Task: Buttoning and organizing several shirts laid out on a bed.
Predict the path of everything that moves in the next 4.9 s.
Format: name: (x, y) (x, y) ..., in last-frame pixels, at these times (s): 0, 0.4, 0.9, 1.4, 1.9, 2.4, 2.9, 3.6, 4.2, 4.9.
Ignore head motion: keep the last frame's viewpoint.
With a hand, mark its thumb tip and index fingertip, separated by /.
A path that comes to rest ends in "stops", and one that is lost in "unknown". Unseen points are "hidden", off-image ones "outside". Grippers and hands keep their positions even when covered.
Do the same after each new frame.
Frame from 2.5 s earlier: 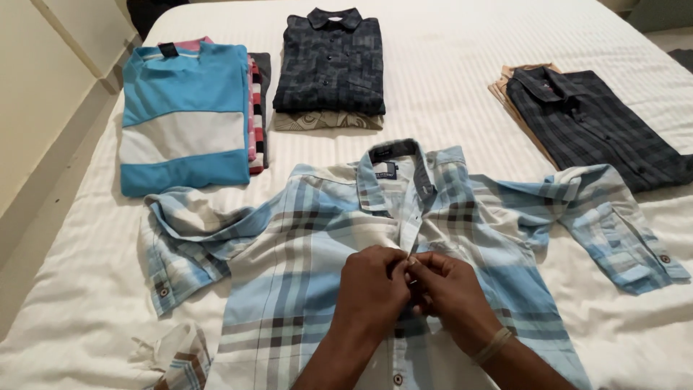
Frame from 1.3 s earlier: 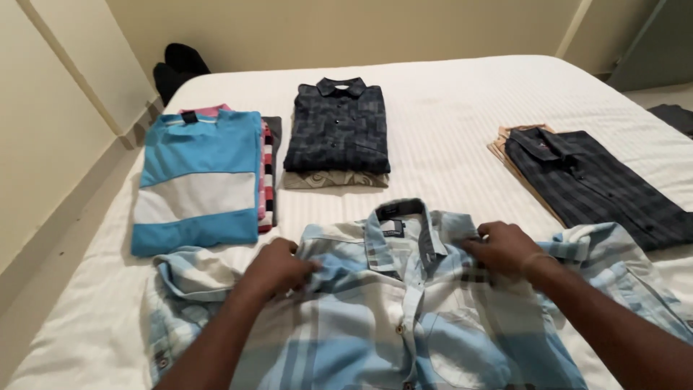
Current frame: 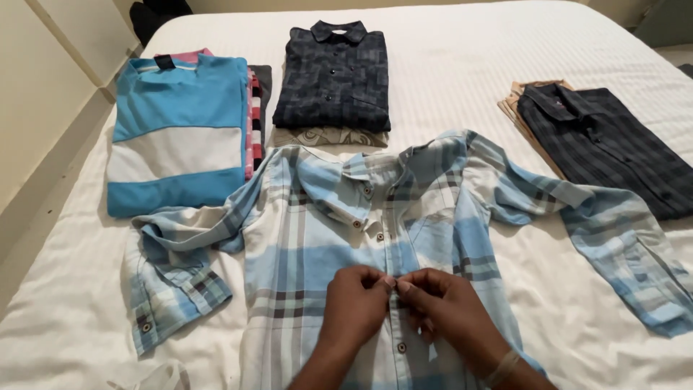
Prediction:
light blue plaid shirt: (388, 260) (396, 267) (396, 265) (391, 267) (389, 266) (386, 285) (391, 270) (394, 273) (394, 282) (392, 275)
left hand: (389, 277)/(383, 284) (398, 281)/(398, 289) (407, 284)/(409, 285) (411, 283)/(414, 288) (297, 237)/(251, 211) (353, 312)/(345, 293) (396, 316)/(386, 319) (406, 311)/(401, 317) (411, 314)/(412, 320) (415, 320)/(418, 313)
right hand: (405, 284)/(398, 290) (410, 281)/(403, 295) (413, 284)/(407, 293) (415, 285)/(404, 293) (449, 252)/(482, 224) (441, 323)/(436, 299) (410, 317)/(403, 320) (413, 310)/(408, 320) (425, 312)/(408, 322) (428, 308)/(418, 320)

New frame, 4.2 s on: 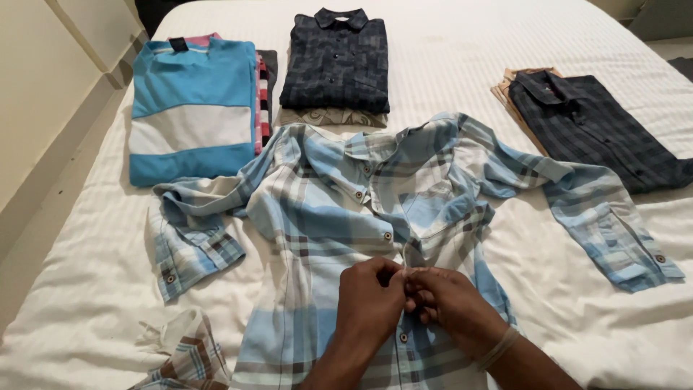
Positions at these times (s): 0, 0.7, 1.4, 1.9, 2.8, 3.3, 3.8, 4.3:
light blue plaid shirt: (390, 245) (388, 238) (391, 233) (386, 211) (378, 214) (375, 209) (375, 215) (376, 206)
left hand: (404, 270)/(405, 276) (408, 274)/(410, 269) (266, 204)/(248, 182) (288, 107)/(283, 118) (284, 307)/(280, 301) (386, 258)/(378, 262) (387, 255)/(384, 264) (393, 251)/(391, 253)
right hand: (417, 273)/(402, 281) (420, 269)/(411, 280) (488, 219)/(500, 192) (475, 120)/(479, 131) (543, 308)/(530, 280) (401, 260)/(395, 265) (398, 259)/(398, 268) (400, 255)/(404, 265)

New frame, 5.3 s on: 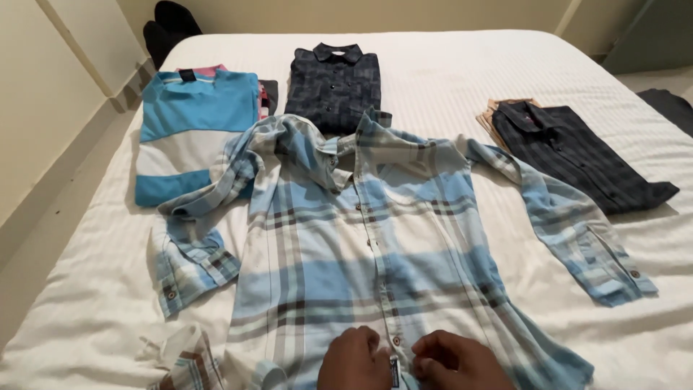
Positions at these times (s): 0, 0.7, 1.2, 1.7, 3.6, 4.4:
light blue plaid shirt: (376, 251) (374, 263) (375, 263) (376, 265) (370, 284) (363, 264)
left hand: (387, 355)/(374, 355) (404, 351)/(389, 360) (400, 341)/(391, 337) (403, 342)/(395, 335) outside/(237, 360) (349, 241)/(348, 235)
right hand: (424, 356)/(418, 351) (405, 348)/(408, 364) (410, 334)/(412, 350) (408, 341)/(407, 354) (643, 277)/(624, 259) (385, 285)/(364, 252)

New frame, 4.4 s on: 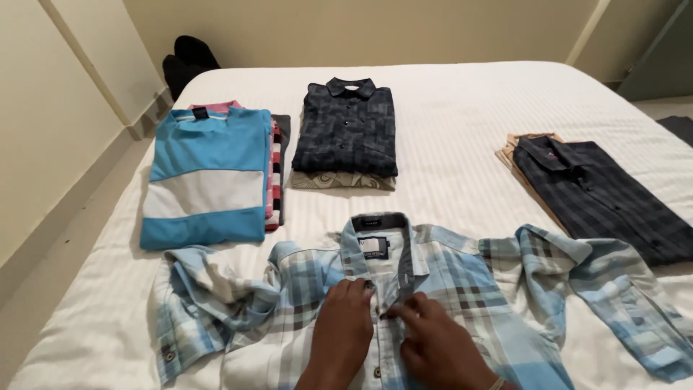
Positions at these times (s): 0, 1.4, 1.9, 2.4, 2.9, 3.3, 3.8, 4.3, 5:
left hand: (369, 297)/(368, 289) (391, 287)/(389, 291) (385, 286)/(387, 295) (389, 295)/(391, 307) (387, 296)/(392, 307) (389, 298)/(393, 309) (394, 298)/(396, 304) (406, 307)/(405, 302) (395, 300)/(395, 303)
right hand: (409, 348)/(385, 309) (409, 299)/(402, 298) (401, 307)/(400, 297) (409, 295)/(400, 310) (405, 299)/(398, 302) (413, 302)/(398, 307) (402, 301)/(391, 312) (409, 300)/(398, 303) (404, 300)/(391, 310)

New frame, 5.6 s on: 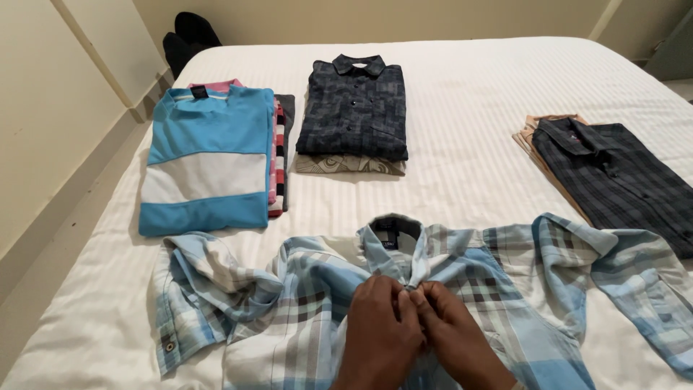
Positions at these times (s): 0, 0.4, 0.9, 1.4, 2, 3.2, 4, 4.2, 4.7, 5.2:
left hand: (406, 287)/(399, 290) (403, 282)/(401, 288) (384, 315)/(385, 297) (375, 294)/(372, 283) (381, 308)/(377, 297) (409, 326)/(395, 328) (405, 312)/(402, 317) (405, 311)/(401, 319) (406, 313)/(404, 322) (406, 307)/(400, 314)
right hand: (415, 291)/(406, 303) (420, 285)/(413, 300) (404, 300)/(411, 285) (406, 298)/(411, 305) (402, 296)/(426, 295) (415, 324)/(429, 315) (421, 320)/(415, 318) (422, 320)/(417, 315) (421, 320)/(412, 316) (410, 319)/(408, 310)

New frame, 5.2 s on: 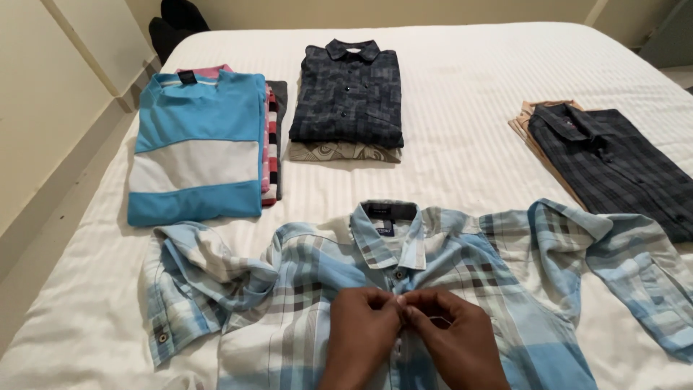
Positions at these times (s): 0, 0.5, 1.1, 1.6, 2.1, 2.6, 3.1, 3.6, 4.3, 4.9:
light blue plaid shirt: (395, 311) (395, 306) (396, 298) (398, 301) (393, 296) (400, 289) (400, 300) (398, 293) (407, 301) (405, 301)
left hand: (402, 298)/(397, 305) (399, 297)/(388, 267) (403, 295)/(387, 271) (403, 293)/(391, 276) (327, 261)/(301, 240) (368, 268)/(353, 224) (400, 354)/(381, 344) (377, 328)/(381, 297) (412, 333)/(402, 333) (413, 324)/(410, 323)
right hand: (406, 310)/(404, 301) (410, 302)/(406, 305) (411, 294)/(412, 307) (416, 292)/(408, 302) (446, 228)/(459, 206) (442, 289)/(437, 250) (402, 369)/(417, 338) (411, 342)/(430, 328) (421, 359)/(430, 317) (428, 331)/(428, 330)

